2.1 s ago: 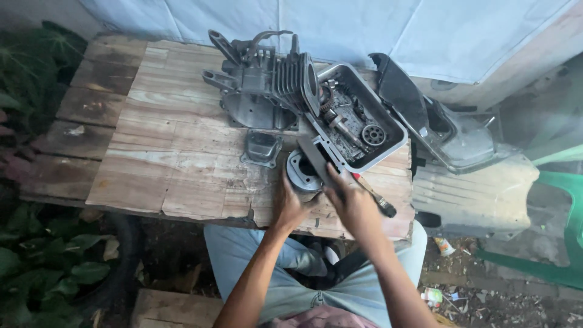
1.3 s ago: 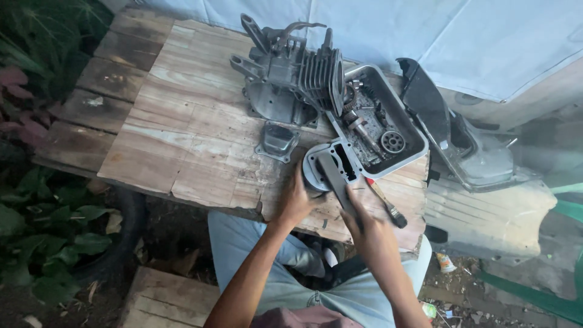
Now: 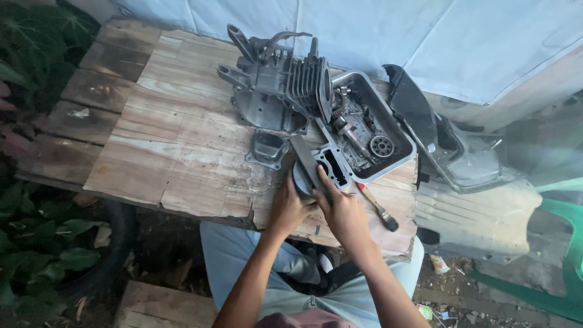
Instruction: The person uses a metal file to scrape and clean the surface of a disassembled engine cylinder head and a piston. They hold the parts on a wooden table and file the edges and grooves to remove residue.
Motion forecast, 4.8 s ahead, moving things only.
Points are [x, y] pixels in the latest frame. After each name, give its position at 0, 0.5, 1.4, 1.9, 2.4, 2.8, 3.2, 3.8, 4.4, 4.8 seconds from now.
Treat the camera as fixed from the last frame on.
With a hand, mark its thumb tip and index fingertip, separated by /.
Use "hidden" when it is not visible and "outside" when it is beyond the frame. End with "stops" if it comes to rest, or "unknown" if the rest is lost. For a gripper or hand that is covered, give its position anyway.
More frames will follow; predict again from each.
flat metal file: [312, 169] [334, 188] [326, 183] [335, 178] [338, 174] [333, 158] [332, 200] [326, 171] stops
finned engine cylinder: [318, 174] [318, 175] [296, 175] [299, 172] [301, 168] [315, 172] [311, 168] [307, 168] [311, 172] [316, 170]
left hand: [320, 207]/[294, 167] [324, 202]/[290, 170] [316, 198]/[271, 176] [316, 194]/[275, 175] [319, 189]/[283, 158] [321, 201]/[305, 146] [319, 204]/[296, 149] [318, 194]/[290, 148] [318, 199]/[294, 154] [315, 199]/[295, 154]
right hand: [317, 194]/[322, 167] [337, 220]/[344, 190] [330, 216]/[333, 189] [336, 210]/[341, 187] [336, 206]/[346, 181] [339, 192]/[346, 164] [338, 237]/[340, 210] [334, 205]/[333, 180] [327, 201]/[336, 171] [319, 204]/[332, 171]

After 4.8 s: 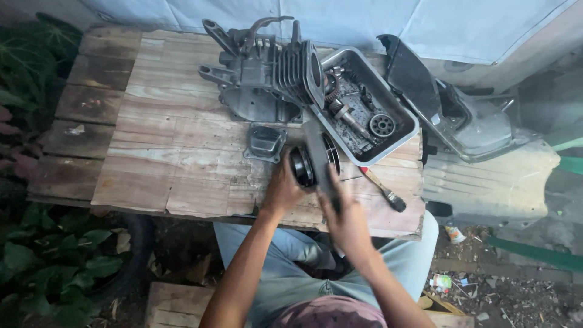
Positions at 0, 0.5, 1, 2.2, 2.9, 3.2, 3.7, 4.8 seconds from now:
flat metal file: [321, 161] [311, 170] [332, 150] [341, 184] [342, 191] [336, 173] [320, 176] [315, 157]
left hand: [316, 192]/[291, 149] [318, 192]/[290, 149] [292, 159]/[285, 143] [287, 148]/[299, 156] [290, 147]/[299, 154] [291, 148]/[296, 143] [287, 146]/[298, 151] [296, 157]/[301, 143]
right hand: [317, 199]/[326, 164] [309, 205]/[316, 168] [332, 187]/[339, 155] [343, 223]/[349, 190] [346, 227]/[353, 199] [339, 212]/[350, 182] [321, 210]/[329, 178] [318, 190]/[327, 160]

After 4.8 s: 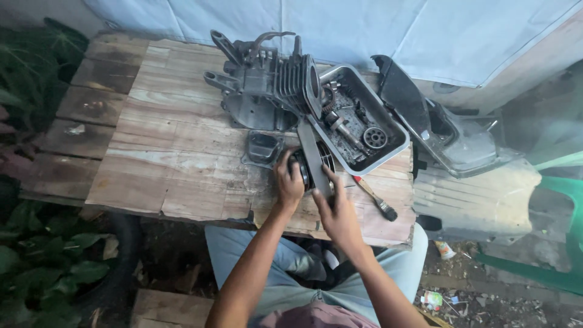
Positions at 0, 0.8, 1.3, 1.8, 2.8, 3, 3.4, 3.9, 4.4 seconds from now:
flat metal file: [315, 163] [325, 174] [334, 206] [331, 191] [328, 185] [322, 167] [332, 208] [325, 182] [317, 159]
right hand: [317, 195]/[326, 166] [323, 205]/[332, 177] [336, 239]/[345, 213] [333, 226]/[342, 198] [331, 220]/[340, 191] [326, 201]/[333, 171] [335, 242]/[343, 214] [328, 218]/[336, 187] [319, 193]/[328, 165]

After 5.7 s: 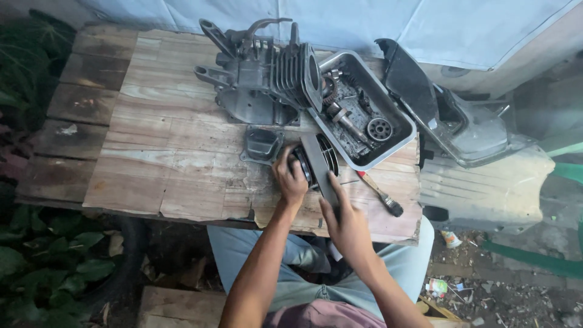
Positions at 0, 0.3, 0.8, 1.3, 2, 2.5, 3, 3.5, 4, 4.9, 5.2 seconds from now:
flat metal file: [322, 172] [322, 169] [317, 155] [328, 194] [324, 186] [327, 194] [321, 165] [317, 151] [328, 192] [315, 156] [330, 197]
right hand: [322, 204]/[328, 175] [323, 204]/[328, 173] [319, 190]/[328, 160] [331, 229]/[340, 201] [324, 216]/[332, 189] [327, 223]/[339, 200] [319, 196]/[326, 167] [316, 184]/[323, 155] [327, 223]/[338, 198] [319, 189]/[326, 160] [332, 231]/[341, 204]

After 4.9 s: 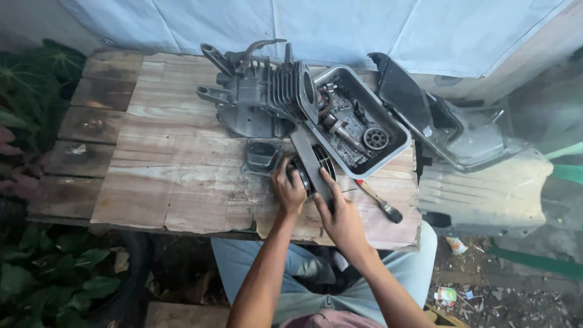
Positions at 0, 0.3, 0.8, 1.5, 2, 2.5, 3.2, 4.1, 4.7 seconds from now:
flat metal file: [312, 168] [328, 208] [319, 186] [317, 177] [312, 167] [329, 207] [329, 207] [315, 170] [321, 184]
right hand: [317, 201]/[323, 172] [333, 242]/[340, 214] [325, 222]/[331, 189] [324, 212]/[329, 178] [317, 200]/[319, 170] [339, 245]/[343, 214] [337, 247]/[343, 215] [320, 205]/[328, 175] [328, 220]/[335, 189]

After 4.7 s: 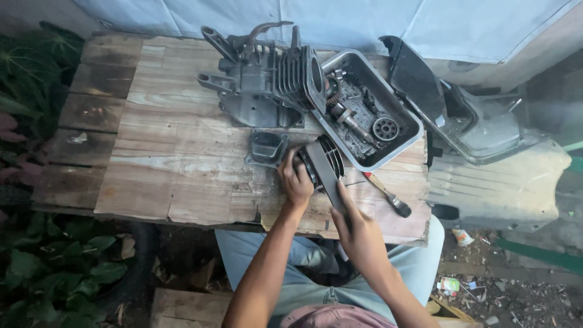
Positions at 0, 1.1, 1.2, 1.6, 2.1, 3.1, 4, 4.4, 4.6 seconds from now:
flat metal file: [328, 179] [324, 171] [330, 189] [316, 150] [325, 168] [328, 176] [339, 211] [321, 164] [332, 193]
right hand: [334, 215]/[342, 183] [330, 208]/[338, 175] [336, 228]/[343, 196] [319, 183]/[322, 152] [329, 202]/[332, 173] [333, 209]/[340, 178] [343, 245]/[349, 216] [326, 199]/[332, 168] [335, 228]/[343, 198]

